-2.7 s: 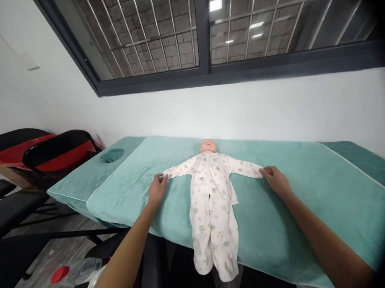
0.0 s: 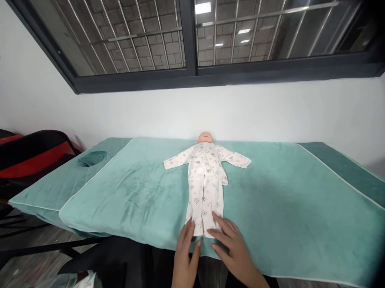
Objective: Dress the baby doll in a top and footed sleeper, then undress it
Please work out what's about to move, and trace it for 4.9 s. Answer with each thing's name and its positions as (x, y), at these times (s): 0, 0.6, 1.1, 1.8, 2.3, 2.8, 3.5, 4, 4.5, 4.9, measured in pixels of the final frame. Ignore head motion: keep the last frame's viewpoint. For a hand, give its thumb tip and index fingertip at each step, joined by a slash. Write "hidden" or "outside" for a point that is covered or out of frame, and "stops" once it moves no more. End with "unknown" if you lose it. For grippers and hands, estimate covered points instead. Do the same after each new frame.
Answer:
white footed sleeper: (88, 281) outside (125, 254) (205, 180) (241, 165) (273, 190) (271, 187) stops
left hand: (198, 243)/(195, 222) (107, 277)/(104, 266) unknown
right hand: (215, 245)/(208, 230) (240, 181)/(236, 186) (244, 175)/(240, 178) (234, 192)/(232, 158) (247, 168)/(254, 145) (270, 180)/(265, 168) (203, 145)/(205, 148) (204, 142)/(205, 147) (208, 141)/(207, 146) (208, 150)/(208, 152)

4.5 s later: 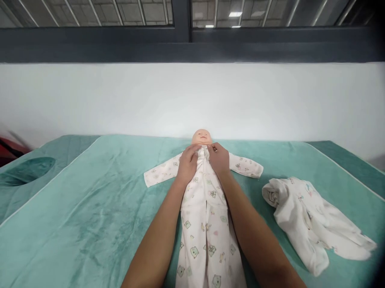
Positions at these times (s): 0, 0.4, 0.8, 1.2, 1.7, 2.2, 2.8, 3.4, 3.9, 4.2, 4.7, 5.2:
white patterned baby top: (203, 170) (205, 174) (203, 172) (206, 177) (206, 176) (205, 171) (207, 174) (211, 164) (233, 170) (234, 169) (231, 166) (175, 181)
left hand: (197, 154)/(204, 148) (200, 164)/(207, 159) (199, 162)/(206, 158) (200, 162)/(207, 159) (200, 164)/(207, 164) (204, 178)/(206, 176) (206, 173)/(208, 174) (181, 155)/(182, 155) (158, 158)/(158, 157) (188, 158)/(192, 152) (170, 159)/(174, 157) (170, 160)/(174, 158)
right hand: (211, 145)/(209, 151) (212, 161)/(212, 162) (204, 163)/(207, 167) (209, 161)/(211, 166) (214, 158)/(215, 163) (207, 185)/(215, 188) (211, 175)/(210, 180) (220, 158)/(224, 163) (275, 150)/(274, 151) (205, 162)/(204, 153) (198, 165)/(196, 153) (175, 170)/(174, 162)

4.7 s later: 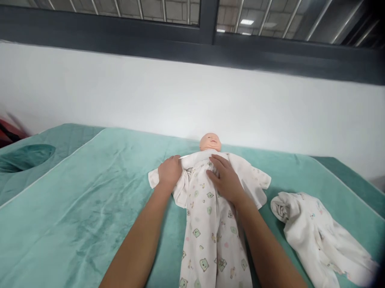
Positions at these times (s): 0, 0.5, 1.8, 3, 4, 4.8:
baby doll: (208, 176) (209, 177) (213, 181) (209, 176) (193, 171) (194, 172)
white patterned baby top: (244, 176) (183, 184) (180, 194) (249, 187) (242, 189) (240, 188)
left hand: (178, 160)/(180, 159) (177, 162)/(181, 159) (170, 176)/(168, 170) (235, 171)/(235, 161) (219, 163)/(224, 157) (222, 164)/(225, 158)
right hand: (209, 171)/(207, 158) (181, 173)/(181, 164) (197, 164)/(193, 156) (256, 171)/(252, 169) (262, 173)/(262, 175) (264, 170)/(263, 174)

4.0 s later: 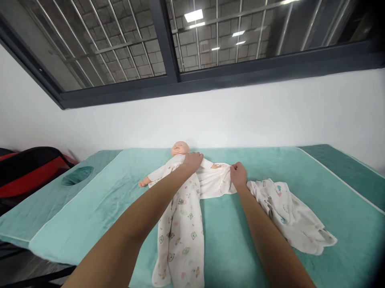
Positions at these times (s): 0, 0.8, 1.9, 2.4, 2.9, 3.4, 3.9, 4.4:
white patterned baby pants: (182, 230) (182, 230) (181, 228) (181, 235) (184, 220) (182, 226) (181, 235) (183, 241)
left hand: (196, 163)/(201, 159) (198, 164)/(201, 159) (168, 183)/(168, 175) (168, 194)/(164, 189) (166, 184)/(164, 183) (168, 200)/(163, 203) (169, 225)/(167, 223) (169, 274)/(170, 225)
right hand: (234, 167)/(234, 169) (234, 165)/(234, 168) (189, 179)/(196, 170) (189, 193)/(195, 188) (196, 181)/(198, 182) (188, 197)/(196, 196) (188, 216)/(195, 215) (187, 256)/(192, 226)

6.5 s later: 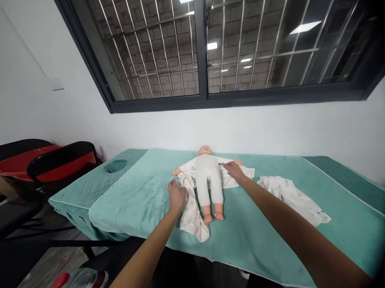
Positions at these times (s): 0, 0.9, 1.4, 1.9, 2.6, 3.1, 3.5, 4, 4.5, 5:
baby doll: (208, 170) (204, 165) (165, 162) (159, 164) stops
white patterned baby top: (232, 176) (232, 176) (232, 176) (232, 176) (189, 174) (208, 182) (139, 270) outside stops
white patterned baby pants: (191, 210) (190, 200) (190, 200) (190, 200) (198, 212) (196, 198) (124, 269) outside stops
left hand: (190, 187)/(190, 182) (197, 169)/(204, 171) (155, 166)/(162, 170) (145, 171)/(147, 172) (196, 190)/(198, 187) (193, 186)/(190, 169) (114, 275)/(102, 253) outside outside outside
right hand: (222, 163)/(225, 166) (199, 150)/(200, 153) (167, 150)/(170, 149) (177, 153)/(182, 155) (199, 208)/(201, 201) (195, 209)/(191, 192) (189, 271)/(180, 256) outside outside outside

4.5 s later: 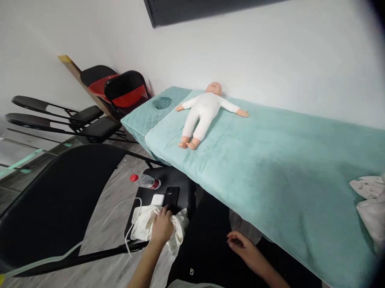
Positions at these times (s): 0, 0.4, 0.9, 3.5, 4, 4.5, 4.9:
white footed sleeper: (372, 208) (372, 208) (372, 208) outside outside outside outside
right hand: (230, 241)/(227, 239) (230, 236)/(229, 236) (230, 235)/(228, 235) outside (364, 217)/(382, 238) outside unknown

